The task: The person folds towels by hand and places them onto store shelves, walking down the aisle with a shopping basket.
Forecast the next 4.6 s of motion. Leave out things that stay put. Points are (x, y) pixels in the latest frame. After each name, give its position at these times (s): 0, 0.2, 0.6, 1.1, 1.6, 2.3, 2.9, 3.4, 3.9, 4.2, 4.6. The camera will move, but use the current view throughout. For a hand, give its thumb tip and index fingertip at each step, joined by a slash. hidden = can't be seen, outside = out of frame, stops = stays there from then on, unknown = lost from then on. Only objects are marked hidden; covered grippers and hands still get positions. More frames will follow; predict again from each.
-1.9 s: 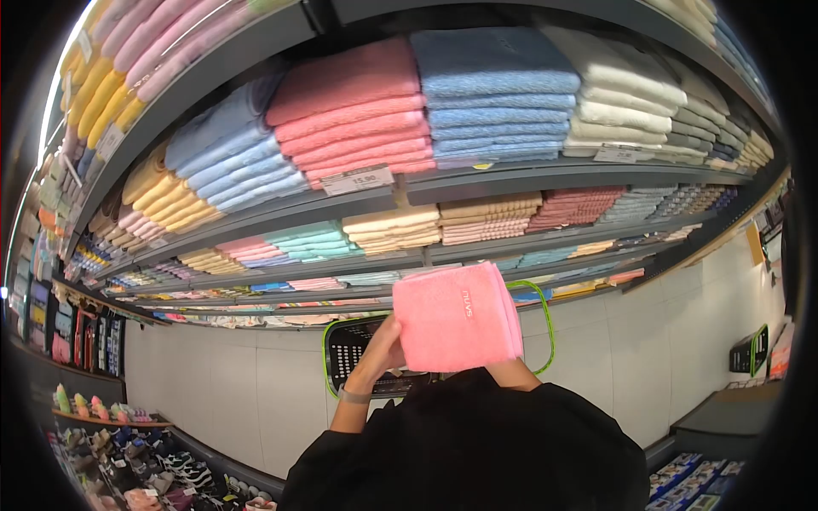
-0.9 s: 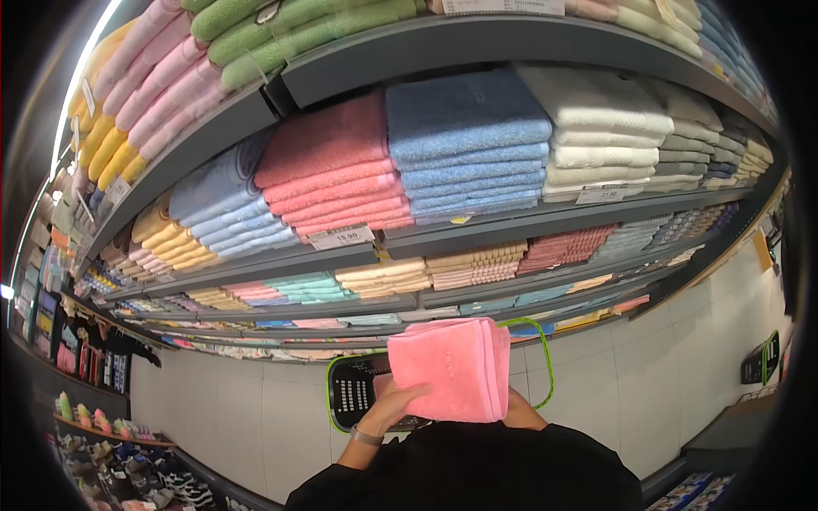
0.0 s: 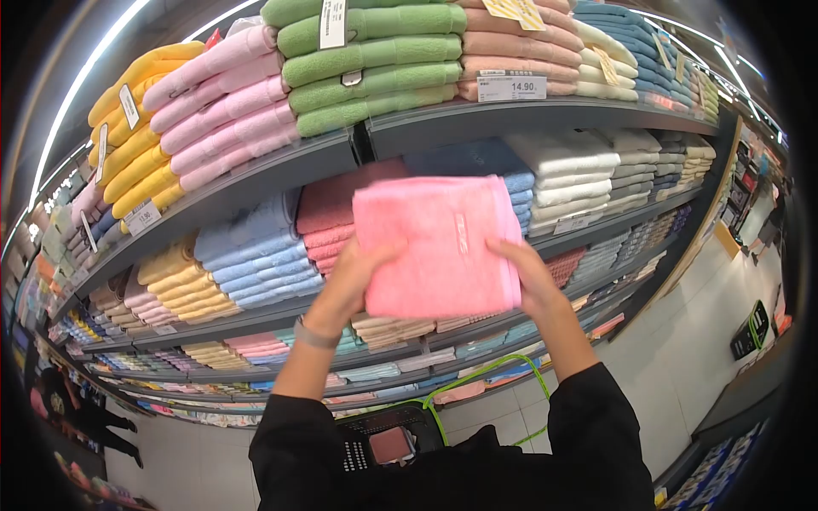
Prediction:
folded pink towels: (438, 247) (408, 201) (368, 184) (369, 189) (365, 192) (373, 188) (374, 187) (374, 188) (358, 192) (360, 195) (359, 187)
left hand: (403, 243)/(402, 223) (361, 168)/(361, 160) (324, 159)/(315, 150) (323, 212)/(330, 183) (328, 225)/(319, 203) (354, 205)/(345, 174) (398, 195)/(401, 169) (394, 154)/(385, 148) (319, 236)/(317, 183) (320, 233)/(321, 190) (309, 238)/(301, 228)
right hand: (488, 243)/(474, 233) (452, 164)/(438, 165) (399, 139)/(397, 138) (415, 193)/(406, 161) (409, 192)/(402, 164) (410, 196)/(414, 181) (415, 193)/(421, 192) (425, 194)/(425, 185) (410, 211)/(401, 176) (417, 209)/(406, 177) (428, 212)/(432, 195)

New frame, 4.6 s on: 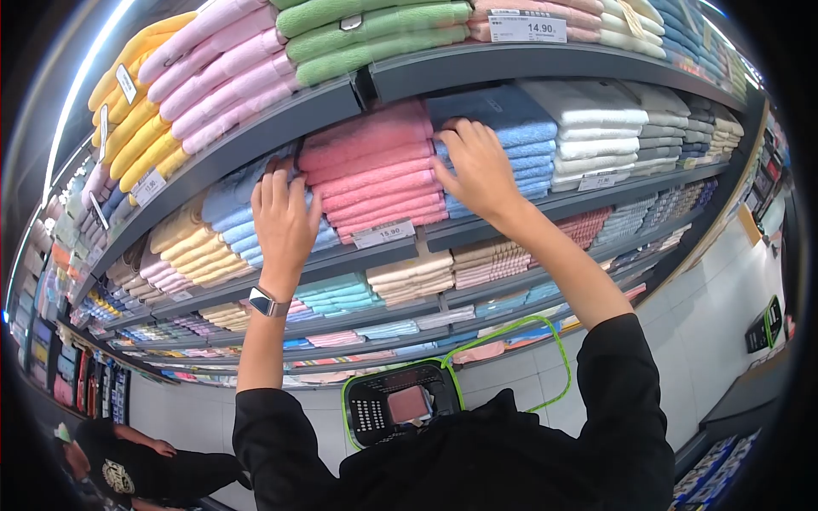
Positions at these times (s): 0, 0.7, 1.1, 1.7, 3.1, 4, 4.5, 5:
left hand: (314, 191)/(305, 180) (315, 190)/(312, 179) (315, 190)/(313, 182) (301, 195)/(294, 180) (326, 211)/(321, 200) (334, 218)/(333, 208) stops
right hand: (441, 159)/(445, 141) (434, 155)/(433, 144) (429, 154)/(431, 135) (428, 153)/(429, 131) (429, 182)/(426, 165) (434, 184)/(432, 171) (439, 195)/(433, 180) (435, 200)/(430, 183)

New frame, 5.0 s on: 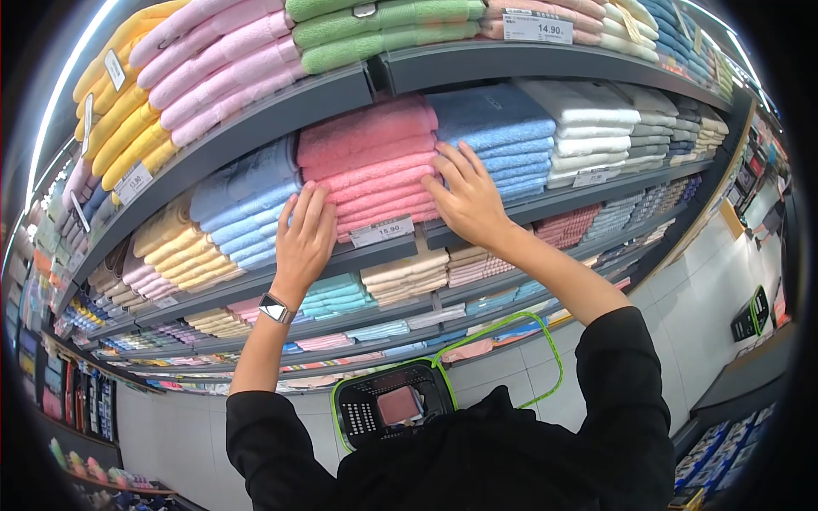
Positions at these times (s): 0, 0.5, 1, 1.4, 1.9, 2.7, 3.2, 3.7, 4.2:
left hand: (330, 218)/(330, 207) (332, 216)/(333, 203) (336, 215)/(334, 197) (335, 214)/(336, 203) (333, 216)/(333, 202) (329, 222)/(332, 205) (344, 228)/(347, 209) (346, 248)/(348, 233) (334, 259)/(333, 247)
right hand: (439, 196)/(435, 179) (437, 196)/(433, 177) (433, 193)/(433, 178) (434, 193)/(434, 178) (440, 196)/(436, 178) (442, 195)/(439, 181) (438, 205)/(428, 188) (474, 227)/(465, 218) (454, 224)/(452, 198)

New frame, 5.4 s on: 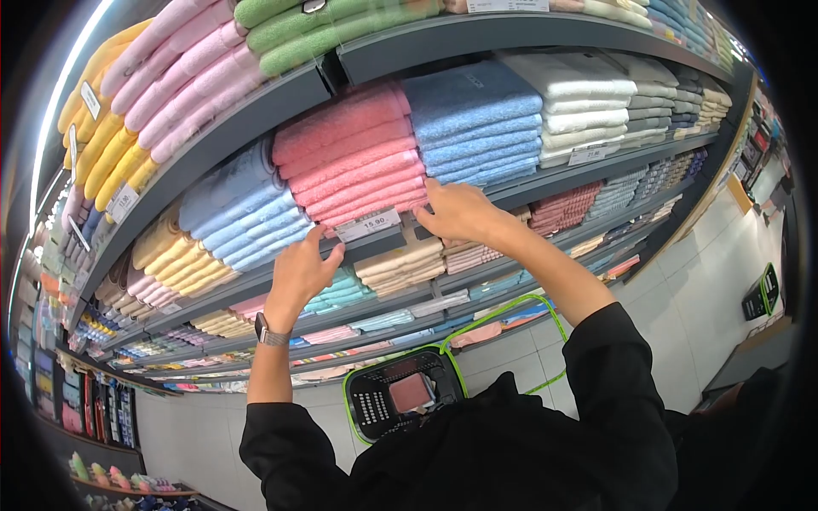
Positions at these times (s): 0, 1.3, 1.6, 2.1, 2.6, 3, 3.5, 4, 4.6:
left hand: (341, 248)/(323, 230) (342, 244)/(331, 239) (341, 242)/(330, 239) (338, 240)/(327, 238) (332, 255)/(320, 238) (315, 312)/(309, 297) (415, 395)/(414, 396) (415, 386)/(413, 387) (424, 389)/(424, 390)
right hand: (421, 210)/(438, 200) (425, 223)/(440, 208) (425, 219)/(438, 195) (478, 151)/(465, 157) (493, 197)/(483, 210) (499, 332)/(492, 339) (472, 342)/(474, 345) (450, 376)/(455, 377) (444, 391)/(448, 390)

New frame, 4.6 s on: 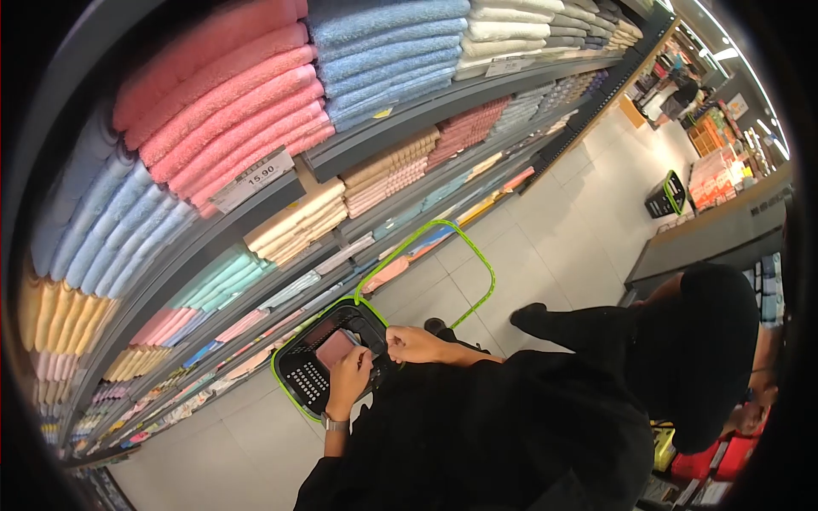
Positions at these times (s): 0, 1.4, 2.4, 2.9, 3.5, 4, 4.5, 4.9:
black and green shopping basket: (330, 356) (330, 356) (330, 356) (330, 356) (339, 353) (326, 367) (301, 391) (287, 405)
left hand: (369, 355)/(368, 356) (337, 343)/(368, 373) (339, 371)/(336, 365) (376, 433)/(375, 434) (459, 438)/(459, 439) (436, 408)/(437, 408) (401, 406)/(407, 406) (390, 425)/(392, 424)
right hand: (392, 350)/(395, 348) (442, 296)/(451, 309) (408, 294)/(408, 291) (493, 270)/(492, 270) (470, 260)/(474, 262) (451, 302)/(456, 306) (397, 376)/(401, 379) (355, 363)/(357, 367)

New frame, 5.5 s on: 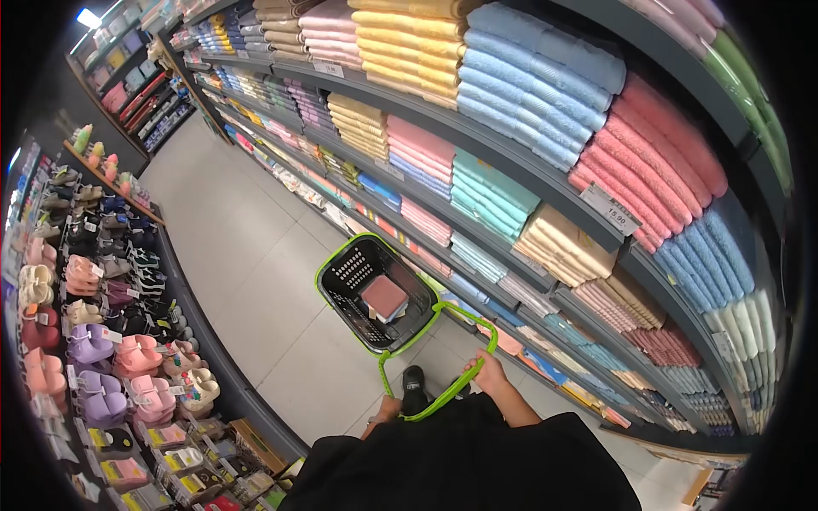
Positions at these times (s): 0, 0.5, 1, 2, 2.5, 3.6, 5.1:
black and green shopping basket: (377, 293) (383, 296) (381, 297) (402, 305) (396, 304) (433, 326) (456, 346)
left hand: (399, 400)/(398, 404) (404, 405)/(397, 404) (398, 407)/(389, 407) (434, 412)/(426, 418) (399, 405)/(397, 403) (467, 427)/(458, 420) (503, 435)/(495, 430)
right hand: (479, 349)/(479, 357) (479, 353)/(476, 358) (476, 365)/(472, 366) (506, 360)/(503, 362) (489, 359)/(484, 361) (547, 382)/(544, 385) (579, 387)/(577, 390)

